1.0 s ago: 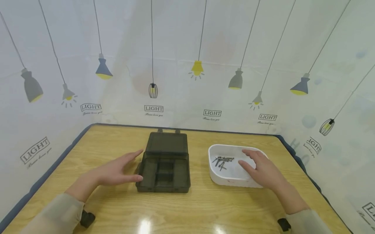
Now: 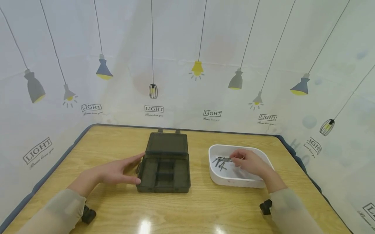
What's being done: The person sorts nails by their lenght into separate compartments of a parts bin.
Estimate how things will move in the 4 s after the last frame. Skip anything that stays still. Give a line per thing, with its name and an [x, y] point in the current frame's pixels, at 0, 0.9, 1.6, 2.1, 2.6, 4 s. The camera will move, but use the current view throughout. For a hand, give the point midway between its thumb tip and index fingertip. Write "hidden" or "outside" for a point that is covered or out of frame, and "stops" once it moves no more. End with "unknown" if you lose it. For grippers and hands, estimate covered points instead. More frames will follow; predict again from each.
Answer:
small metal nail: hidden hidden hidden [224, 165] [220, 153] [181, 165]
right hand: [229, 157] [223, 165] [222, 166] [223, 164] [219, 152] [183, 162]

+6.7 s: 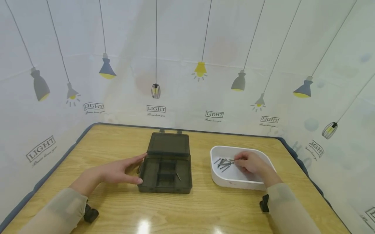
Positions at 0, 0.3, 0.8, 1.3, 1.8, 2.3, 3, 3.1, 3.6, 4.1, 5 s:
small metal nail: [233, 161] [232, 157] [230, 151] [217, 150] [202, 153] [190, 154] [181, 164] [181, 164] [189, 179] stops
right hand: [233, 159] [234, 156] [229, 151] [217, 148] [201, 148] [191, 153] [183, 162] [183, 162] [197, 155] [225, 151] [227, 160]

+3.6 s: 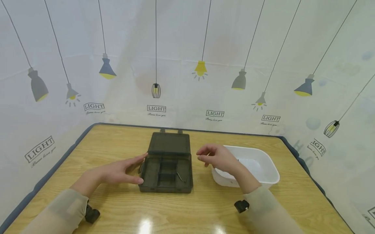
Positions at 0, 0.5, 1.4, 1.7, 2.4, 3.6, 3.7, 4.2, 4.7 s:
small metal nail: hidden hidden hidden hidden [230, 163] [230, 153] [229, 153] [221, 152] [208, 153]
right hand: [198, 155] [226, 150] [228, 160] [228, 161] [230, 162] [230, 154] [229, 154] [221, 152] [208, 153]

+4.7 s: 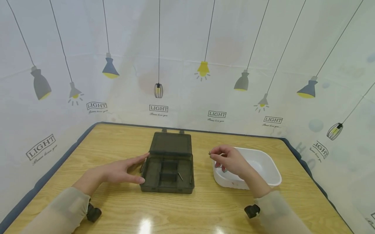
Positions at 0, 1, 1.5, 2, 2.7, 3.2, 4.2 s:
small metal nail: [210, 154] [188, 164] [187, 165] [184, 174] stops
right hand: [209, 154] [189, 164] [188, 164] [199, 158] [232, 153] [237, 159] [236, 164]

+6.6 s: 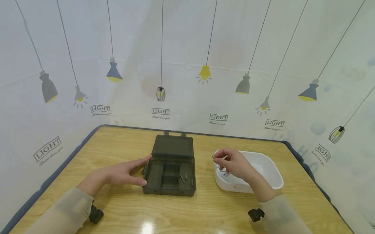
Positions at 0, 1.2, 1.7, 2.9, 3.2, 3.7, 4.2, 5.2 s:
small metal nail: [213, 157] [189, 165] [189, 171] stops
right hand: [213, 157] [190, 163] [195, 162] [230, 161] [230, 162] [230, 164] [231, 166] [232, 162]

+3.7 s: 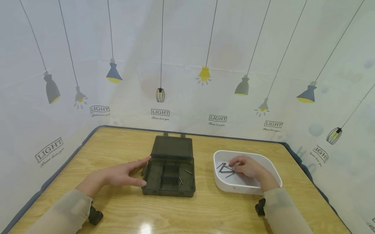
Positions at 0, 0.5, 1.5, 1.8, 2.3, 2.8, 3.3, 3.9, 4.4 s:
small metal nail: hidden [231, 168] [232, 162] [228, 156] [222, 157] [207, 158] [196, 160] [189, 163] [182, 168]
right hand: [229, 165] [230, 167] [231, 163] [228, 156] [221, 155] [208, 157] [197, 160] [189, 163] [192, 162]

